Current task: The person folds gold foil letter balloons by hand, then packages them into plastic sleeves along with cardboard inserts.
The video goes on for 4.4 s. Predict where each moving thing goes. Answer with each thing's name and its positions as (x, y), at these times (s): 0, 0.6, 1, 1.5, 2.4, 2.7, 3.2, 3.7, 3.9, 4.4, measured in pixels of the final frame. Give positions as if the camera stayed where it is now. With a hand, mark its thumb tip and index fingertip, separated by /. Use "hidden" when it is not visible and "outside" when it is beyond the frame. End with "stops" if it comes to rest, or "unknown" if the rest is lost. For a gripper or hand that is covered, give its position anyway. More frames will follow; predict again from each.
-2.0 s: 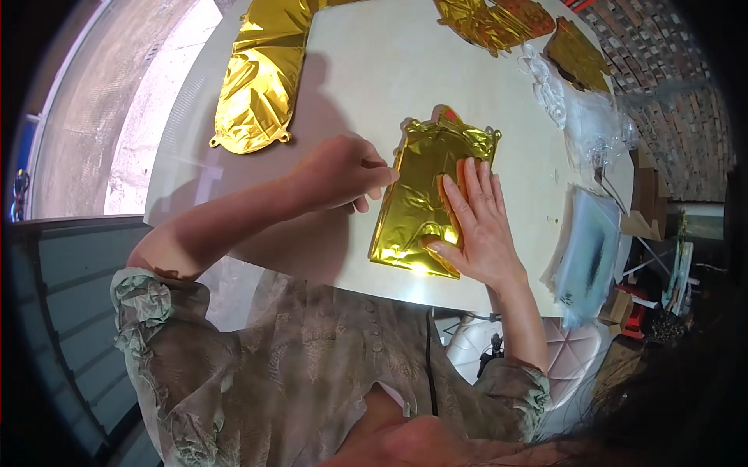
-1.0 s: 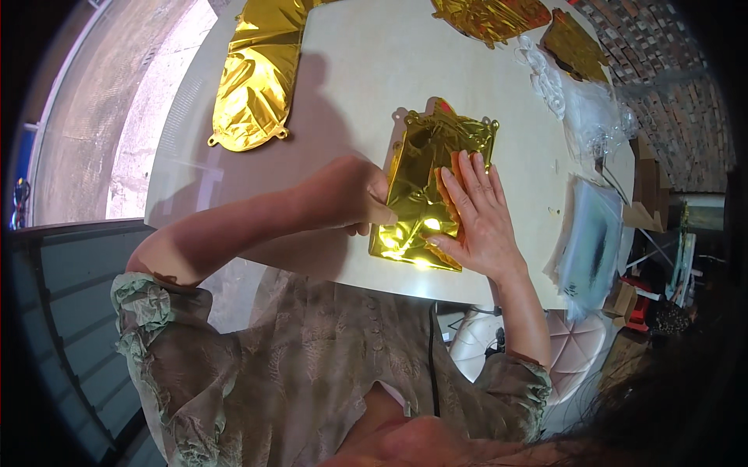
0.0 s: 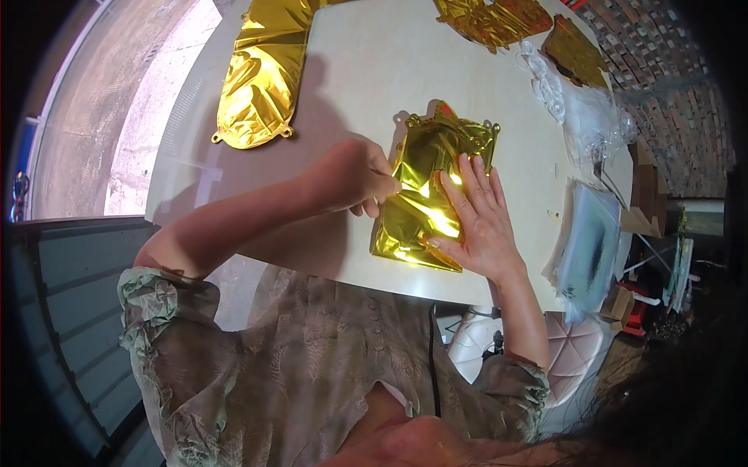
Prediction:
left hand: (401, 182)/(384, 189) (413, 161)/(397, 166) (409, 271)/(428, 205) (411, 146)/(396, 122) (376, 309)/(412, 249) (375, 304)/(414, 247) (371, 301)/(410, 243) (390, 245)/(426, 192) (394, 237)/(430, 186) (391, 235)/(435, 191)

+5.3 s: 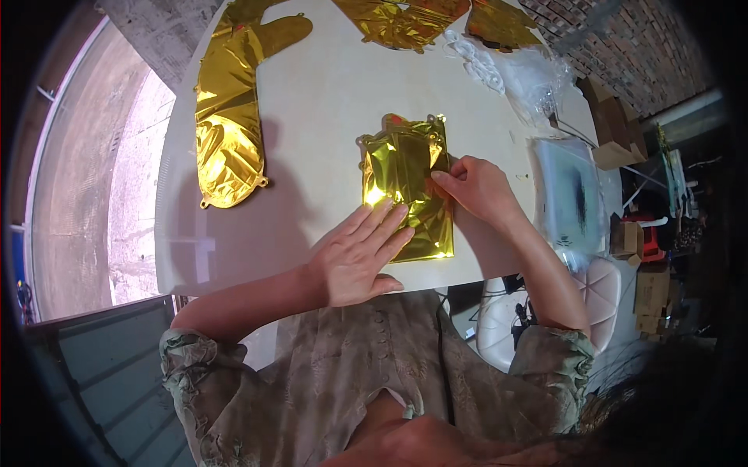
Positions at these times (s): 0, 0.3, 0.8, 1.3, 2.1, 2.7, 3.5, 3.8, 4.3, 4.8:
folded gold foil balloon: (407, 191) (407, 191) (414, 181) (416, 242) (396, 256) (399, 256) (398, 259) (397, 261) (396, 248) (401, 258)
left hand: (397, 288)/(411, 228) (399, 285)/(408, 229) (396, 248)/(384, 179) (378, 215)/(383, 206) (408, 230)/(434, 201) (397, 255)/(422, 225) (361, 297)/(381, 277) (359, 300)/(380, 278) (359, 287)/(354, 280) (411, 254)/(439, 214)
right hand: (441, 177)/(456, 178) (435, 183)/(449, 177) (434, 183)/(433, 186) (452, 223)/(441, 201) (433, 261)/(415, 253) (441, 285)/(425, 276) (445, 291)/(429, 279) (445, 294)/(431, 283) (443, 267)/(435, 258) (450, 290)/(438, 282)

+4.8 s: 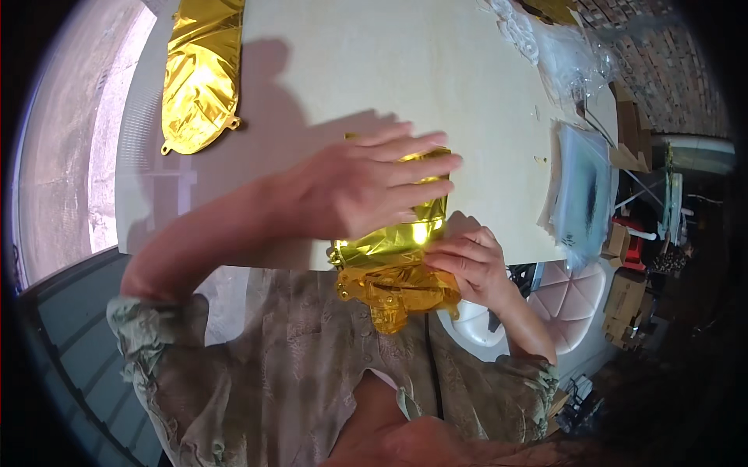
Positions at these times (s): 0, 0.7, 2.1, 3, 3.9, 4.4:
folded gold foil balloon: (392, 228) (389, 227) (391, 212) (388, 225) (391, 206) (392, 201)
left hand: (405, 228)/(446, 186) (398, 230)/(440, 208) (355, 248)/(345, 221) (354, 272)/(371, 252) (370, 254)/(370, 218) (384, 285)/(409, 261)
right hand: (441, 270)/(429, 260) (415, 271)/(388, 258) (426, 247)/(415, 219) (424, 273)/(419, 254) (430, 252)/(436, 229) (429, 247)/(446, 208)

